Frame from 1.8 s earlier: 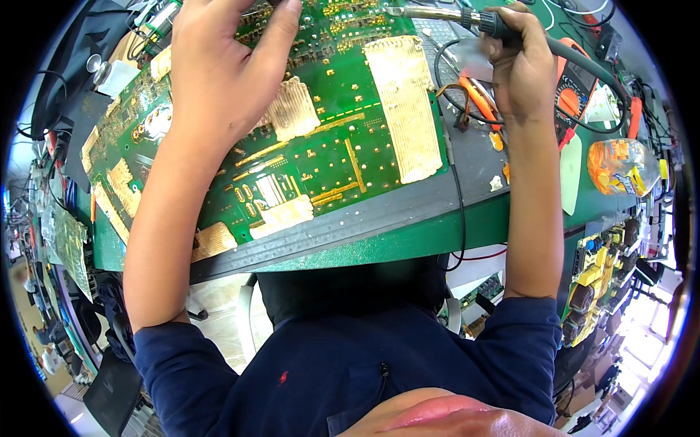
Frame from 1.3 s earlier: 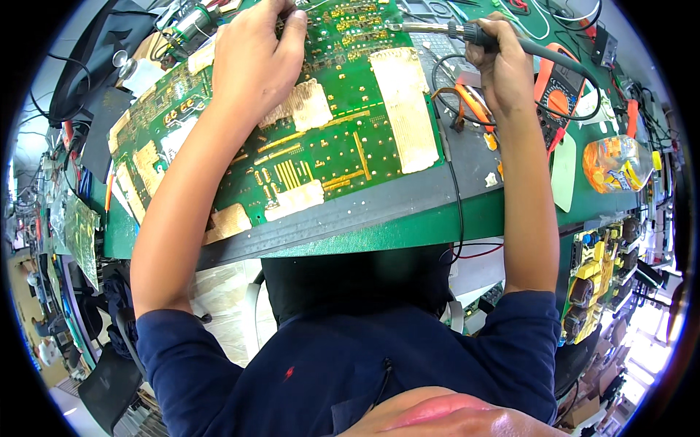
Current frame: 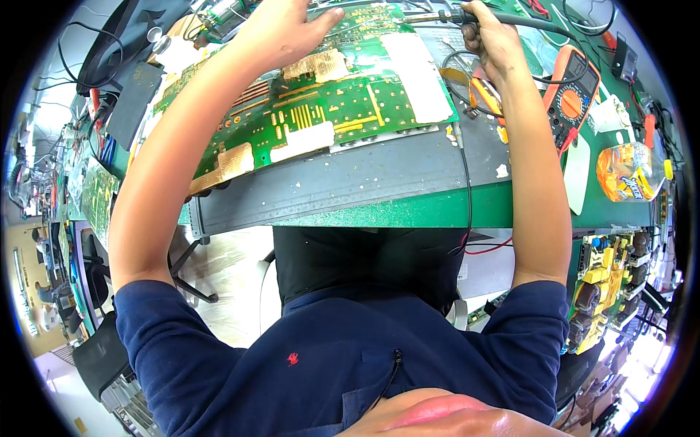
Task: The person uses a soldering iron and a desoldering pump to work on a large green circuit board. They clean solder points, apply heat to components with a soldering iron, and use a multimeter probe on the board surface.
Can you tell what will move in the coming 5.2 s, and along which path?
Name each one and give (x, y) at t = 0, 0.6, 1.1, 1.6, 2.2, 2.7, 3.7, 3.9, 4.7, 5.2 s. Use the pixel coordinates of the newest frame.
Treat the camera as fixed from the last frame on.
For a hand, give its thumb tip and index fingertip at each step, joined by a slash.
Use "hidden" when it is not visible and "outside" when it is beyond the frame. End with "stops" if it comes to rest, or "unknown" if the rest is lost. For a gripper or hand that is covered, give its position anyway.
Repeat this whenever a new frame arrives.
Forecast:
large green circuit board: (303, 87) (285, 86) stops
grey soldering iron: (480, 17) (484, 13) (495, 20) (478, 18) (467, 18) (459, 18) (432, 26) (430, 26) (472, 17) (463, 17)
blue desoldering pump: hidden (150, 217) (167, 187) (97, 212) (36, 209) outside outside outside outside outside
left hand: (331, 11)/outside (136, 156)/(137, 146) (169, 161)/(164, 146) (83, 252)/(77, 233) (55, 239)/(46, 197) outside outside outside outside outside
right hand: (469, 5)/(461, 17) (469, 1)/(464, 9) (478, 3)/(472, 10) (463, 4)/(456, 19) (462, 4)/(455, 20) (459, 2)/(451, 20) (452, 1)/(445, 21) (453, 1)/(446, 20) (458, 7)/(450, 23) (459, 6)/(451, 22)

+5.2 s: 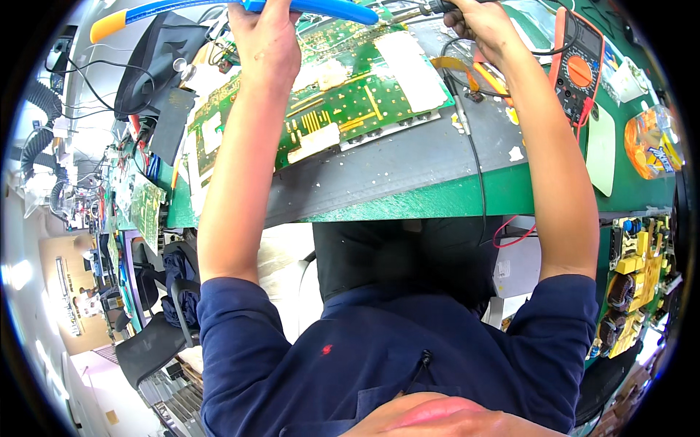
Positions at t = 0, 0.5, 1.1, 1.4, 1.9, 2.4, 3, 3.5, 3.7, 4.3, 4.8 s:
large green circuit board: (301, 96) (301, 96) (301, 96) (301, 96) (301, 96) (301, 96) (301, 96) (322, 116) (323, 115) (319, 111) (311, 117)
grey soldering iron: (451, 3) (430, 17) outside outside (455, 12) (487, 24) (493, 14) (461, 25) (446, 29) (479, 11) (464, 19)
blue desoldering pump: (268, 4) (258, 16) (241, 49) (214, 74) (207, 80) (199, 99) (189, 112) (187, 118) (189, 117) (184, 124) (192, 116)
left hand: outside outside (247, 29)/(248, 25) (210, 57)/(215, 49) (201, 66)/(202, 55) (166, 117)/(184, 89) (158, 132)/(179, 97) (156, 136)/(180, 101) (153, 143)/(182, 101) (150, 144)/(176, 105) (157, 132)/(182, 98)
right hand: outside/(440, 11) outside/(439, 9) outside/(445, 2) outside outside outside outside (409, 34)/(418, 1) (406, 40)/(415, 9) outside (422, 10)/outside

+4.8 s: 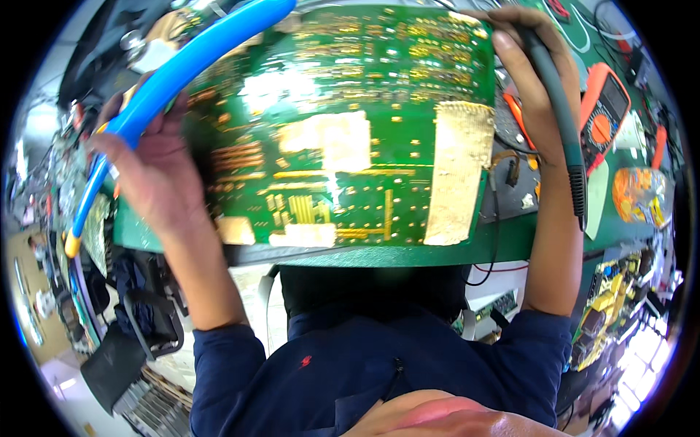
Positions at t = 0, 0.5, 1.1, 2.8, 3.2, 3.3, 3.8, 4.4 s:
large green circuit board: (317, 142) (286, 141) (289, 146) (302, 143) stops
grey soldering iron: (542, 63) (523, 48) (542, 87) hidden hidden hidden (611, 166) (618, 172)
blue desoldering pump: (133, 120) (122, 280) (147, 287) (218, 3) (166, 17) (158, 29) (177, 54) (157, 97)
left hand: (85, 151)/(121, 91) (111, 312)/(108, 271) (130, 319)/(132, 269) outside (69, 75)/outside (68, 89)/(187, 3) (75, 133)/(193, 14) (55, 211)/(136, 50)
right hand: (499, 32)/(495, 14) (481, 34)/(480, 19) (498, 67)/(499, 52) unknown

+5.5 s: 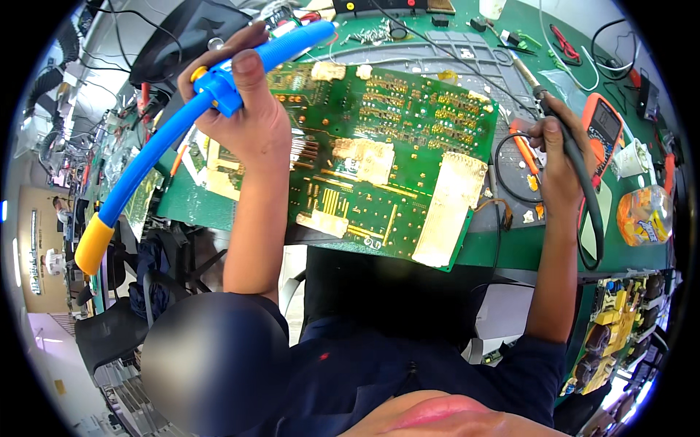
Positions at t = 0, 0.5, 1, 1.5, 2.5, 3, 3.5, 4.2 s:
grey soldering iron: (567, 137) (594, 146) (510, 327) (456, 354) (599, 237) (367, 288) (290, 248) (261, 279)
blue desoldering pump: (226, 83) (122, 163) (352, 264) (340, 297) (195, 182) (214, 278) stops
left hand: (247, 53)/(230, 45) (163, 126)/(140, 125) (364, 247)/(375, 231) (395, 280)/(397, 269) (200, 152)/(191, 141) (389, 332)/(381, 277) (325, 280)/(316, 232) (300, 301)/(276, 243)
right hand: (548, 119)/(545, 99) (575, 105)/(559, 81) (515, 381)/(474, 246) (459, 410)/(437, 288) (597, 187)/(585, 139) (374, 269)/(348, 246) (448, 303)/(453, 296) (506, 257)/(511, 257)

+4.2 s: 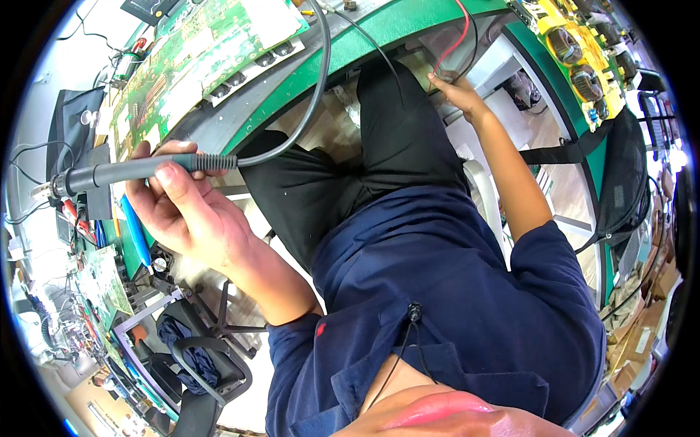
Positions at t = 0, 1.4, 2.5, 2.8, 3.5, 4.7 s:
grey soldering iron: (131, 170) (143, 173) (141, 165) (144, 167) (136, 176) (150, 183)
red multimeter probe: hidden (458, 77) (349, 139) (349, 139) (346, 129) outside
left hand: (163, 161)/(138, 142) (170, 175)/(151, 142) (163, 173)/(158, 135) (160, 173)/(160, 140) (157, 185)/(148, 150) (178, 173)/(157, 158)
right hand: (431, 75)/(442, 80) (467, 40)/(461, 53) (486, 85)/(491, 105) (493, 117)/(505, 124) (386, 130)/(387, 130) outside

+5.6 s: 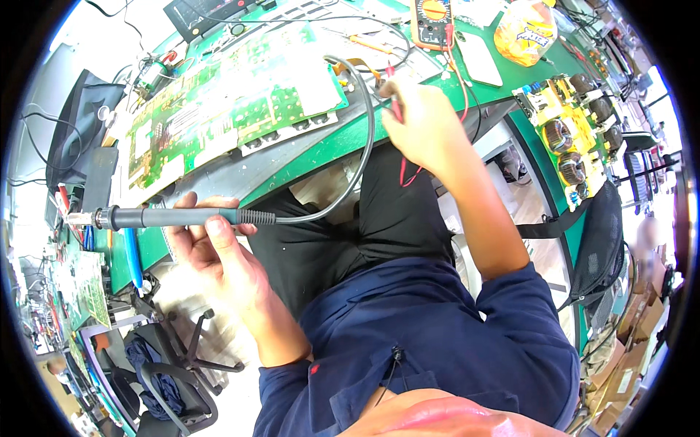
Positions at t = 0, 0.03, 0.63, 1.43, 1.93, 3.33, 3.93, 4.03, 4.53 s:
grey soldering iron: (173, 217) (173, 218) (164, 214) (171, 210) (173, 213) (177, 215) (175, 215) (177, 213) (184, 204)
red multimeter probe: (395, 96) (400, 99) (377, 102) outside outside hidden hidden hidden hidden
grey probe with black lead: hidden hidden (384, 104) (475, 2) outside hidden hidden hidden hidden
orange multimeter: (433, 15) (433, 15) (433, 15) (433, 15) (427, 3) (421, 18) (421, 3) stops
left hand: (206, 217)/(184, 192) (205, 217)/(183, 193) (202, 209)/(178, 187) (212, 207)/(186, 187) (214, 208)/(186, 188) (215, 214)/(191, 190) (221, 210)/(191, 193) (222, 210)/(195, 191) (229, 205)/(203, 186)
right hand: (395, 109)/(397, 94) (408, 111)/(407, 96) (384, 119)/(392, 101) outside/(466, 0) (451, 1)/outside outside (412, 0)/outside (411, 1)/outside outside

